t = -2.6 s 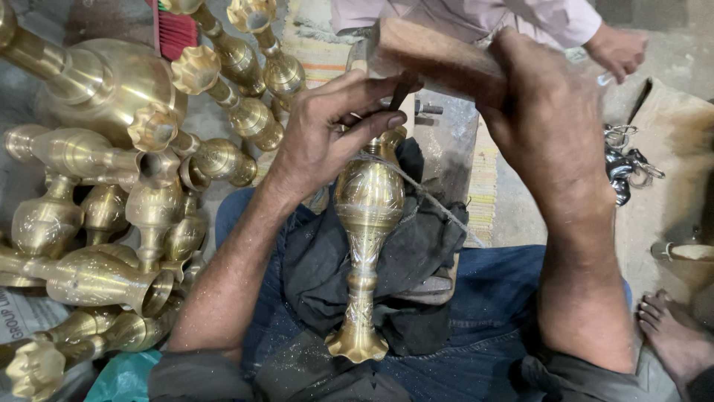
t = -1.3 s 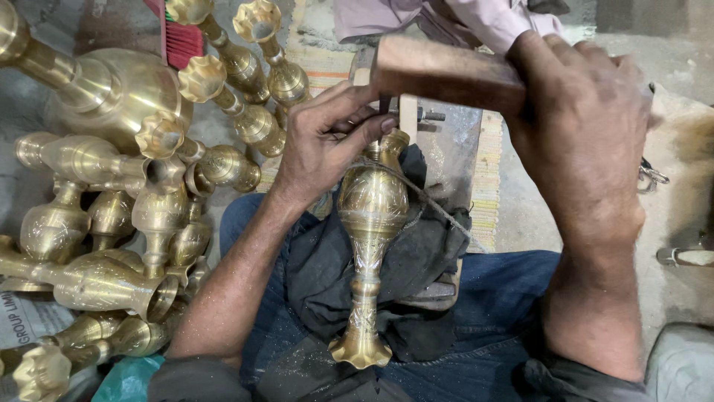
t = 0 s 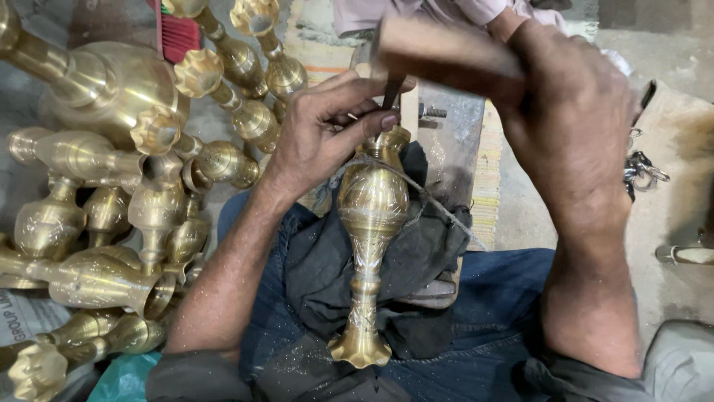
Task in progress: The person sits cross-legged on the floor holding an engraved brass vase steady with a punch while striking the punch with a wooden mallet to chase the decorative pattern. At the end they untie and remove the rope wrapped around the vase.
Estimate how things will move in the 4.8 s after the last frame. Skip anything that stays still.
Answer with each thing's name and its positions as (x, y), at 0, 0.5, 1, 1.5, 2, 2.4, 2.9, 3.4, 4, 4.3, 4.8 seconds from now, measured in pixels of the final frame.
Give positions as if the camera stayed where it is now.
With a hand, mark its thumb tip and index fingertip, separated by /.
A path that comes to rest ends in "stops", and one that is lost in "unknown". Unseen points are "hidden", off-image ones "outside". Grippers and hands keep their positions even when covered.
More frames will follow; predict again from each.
wooden block mallet: (463, 61) (502, 47) (453, 73) (413, 81) (420, 99) (452, 68) (474, 57) (462, 78) (482, 50) (469, 80) (468, 57)
dark metal punch: (390, 95) (393, 94) (388, 105) (328, 102) (374, 102) (386, 109) (392, 108) (390, 113) (392, 104) (392, 112) (393, 103)
left hand: (394, 123)/(401, 85) (388, 124)/(398, 87) (390, 127)/(397, 95) (353, 105)/(351, 99) (386, 123)/(382, 85) (395, 127)/(385, 99) (394, 131)/(392, 96) (395, 132)/(394, 105) (394, 126)/(389, 95) (394, 129)/(397, 101) (394, 128)/(391, 95)
right hand: (505, 76)/(518, 42) (478, 88)/(506, 53) (498, 75)/(503, 32) (424, 113)/(437, 69) (409, 140)/(408, 137) (471, 75)/(480, 45) (505, 71)/(517, 33) (486, 79)/(507, 42) (483, 70)/(504, 46) (497, 85)/(521, 50) (507, 83)/(521, 67)

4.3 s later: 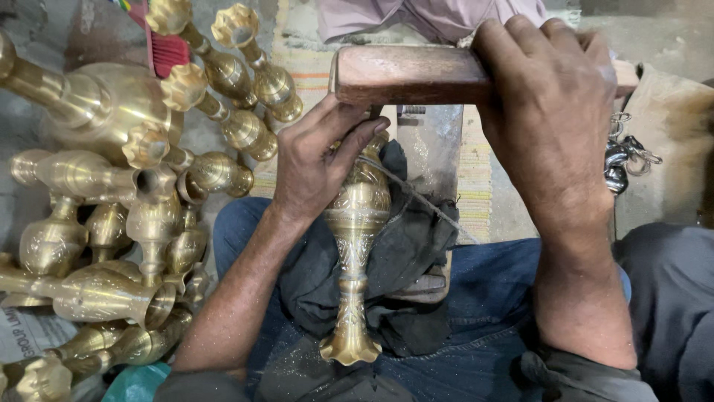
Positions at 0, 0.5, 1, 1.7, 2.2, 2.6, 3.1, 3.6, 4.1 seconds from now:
wooden block mallet: (446, 76) (443, 54) (469, 36) (460, 46) (446, 51) (450, 72) (451, 58) (439, 63) (478, 43)
dark metal punch: (375, 113) (376, 104) (379, 100) (378, 98) (382, 104) (379, 110) (381, 97) (380, 102) (385, 95)
right hand: (475, 79)/(493, 43) (484, 77)/(494, 60) (475, 67)/(488, 43) (487, 76)/(497, 50) (472, 64)/(494, 53) (482, 74)/(497, 56) (489, 65)/(495, 51) (466, 71)/(485, 53) (461, 74)/(480, 56)

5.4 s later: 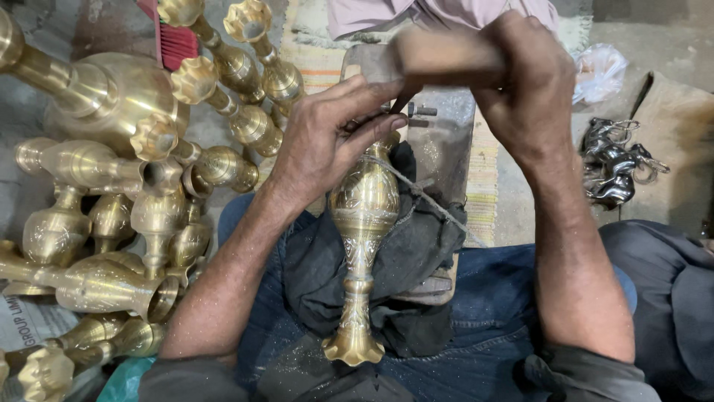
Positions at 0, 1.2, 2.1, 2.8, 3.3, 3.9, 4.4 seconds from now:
wooden block mallet: (463, 59) (463, 63) (505, 38) (457, 74) (494, 51) (411, 120) (426, 109)
dark metal punch: (402, 99) (398, 106) (405, 102) (396, 112) (410, 112) (323, 76) (363, 105)
left hand: (398, 128)/(401, 88) (397, 128)/(403, 94) (394, 130)/(403, 91) (394, 132)/(407, 105) (395, 137)/(410, 100) (341, 101)/(337, 65) (377, 128)/(365, 90)
right hand: (466, 65)/(488, 45) (472, 52)/(490, 46) (470, 59)/(482, 52) (469, 58)/(488, 60) (482, 71)/(501, 56) (421, 161)/(429, 125) (415, 159)/(415, 156)

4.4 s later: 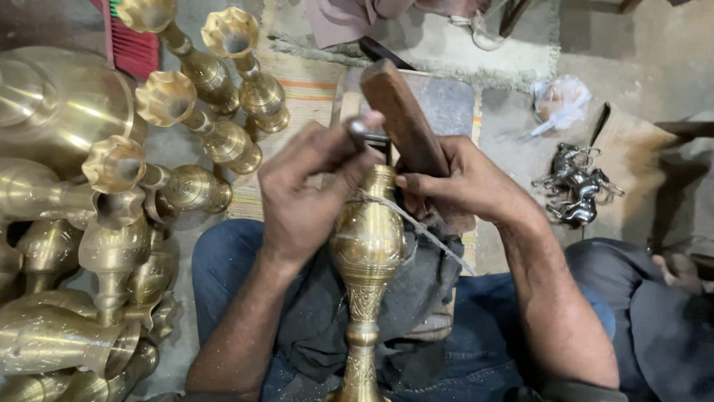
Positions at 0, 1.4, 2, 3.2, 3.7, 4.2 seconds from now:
wooden block mallet: (415, 134) (468, 103) (465, 86) (448, 100) (451, 93) (436, 109)
dark metal punch: (361, 136) (375, 138) (379, 139) (377, 135) (381, 138) (378, 141)
left hand: (375, 159)/(365, 121) (378, 160)/(375, 131) (381, 161)/(378, 127) (378, 160)/(372, 131) (383, 162)/(380, 127) (379, 159)/(376, 137)
right hand: (404, 184)/(402, 179) (480, 109)/(506, 72) (490, 117)/(505, 94) (483, 114)/(503, 78) (466, 119)/(490, 73) (471, 121)/(483, 83)

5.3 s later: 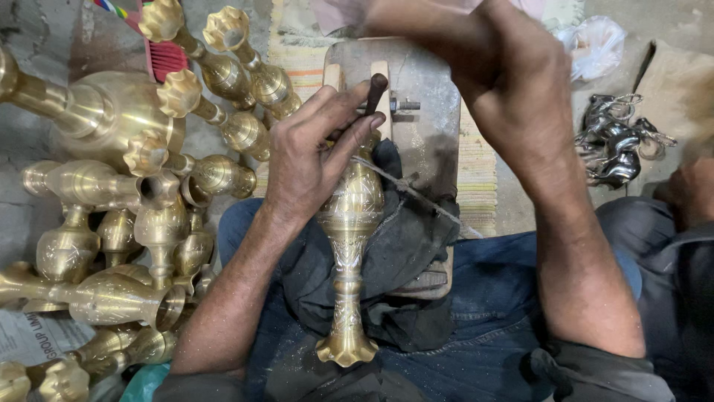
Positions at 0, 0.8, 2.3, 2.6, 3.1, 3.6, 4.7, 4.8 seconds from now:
wooden block mallet: (446, 31) (421, 61) (483, 28) (433, 60) (441, 49) (443, 54) (429, 61) (451, 38)
dark metal punch: (373, 97) (375, 102) (385, 97) (382, 104) (353, 87) (357, 101) (369, 99) (372, 92)
left hand: (376, 128)/(369, 92) (380, 126)/(371, 97) (382, 127)/(379, 84) (386, 129)/(384, 93) (360, 108)/(358, 107) (365, 120)/(356, 89) (374, 122)/(366, 85) (373, 123)/(368, 83)
right hand: (460, 68)/(471, 37) (444, 70)/(454, 40) (455, 53)/(466, 38) (449, 55)/(463, 50) (460, 56)/(475, 38) (482, 58)/(489, 30) (463, 74)/(478, 50) (462, 70)/(483, 44)

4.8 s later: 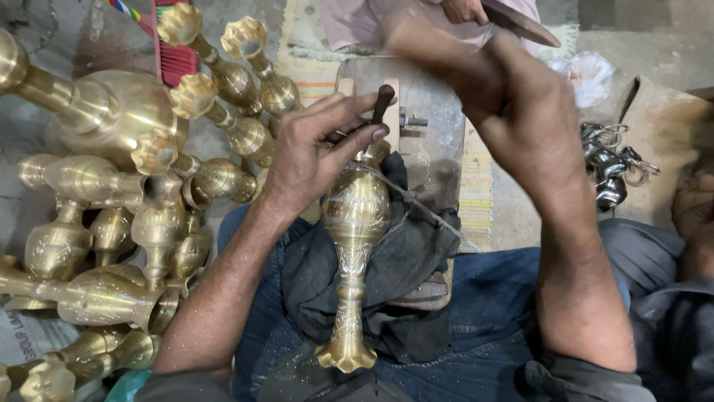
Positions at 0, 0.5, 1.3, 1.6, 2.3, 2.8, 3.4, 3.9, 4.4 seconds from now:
wooden block mallet: (457, 61) (485, 53) (470, 51) (436, 80) (462, 57) (393, 96) (396, 100) (469, 55) (489, 62)
dark metal punch: (380, 106) (384, 103) (386, 104) (384, 111) (385, 110) (300, 95) (365, 116) (369, 122) (367, 115)
left hand: (380, 135)/(377, 98) (382, 134)/(379, 97) (383, 135)/(382, 100) (384, 137)/(385, 103) (380, 138)/(383, 103) (313, 107)/(305, 77) (370, 137)/(364, 92) (374, 144)/(368, 108) (375, 142)/(368, 104)
right hand: (466, 92)/(488, 69) (457, 92)/(485, 76) (471, 88)/(483, 70) (467, 92)/(484, 77) (466, 89)/(483, 70) (398, 141)/(409, 108) (391, 146)/(396, 129) (489, 90)/(507, 63) (483, 87)/(503, 41)

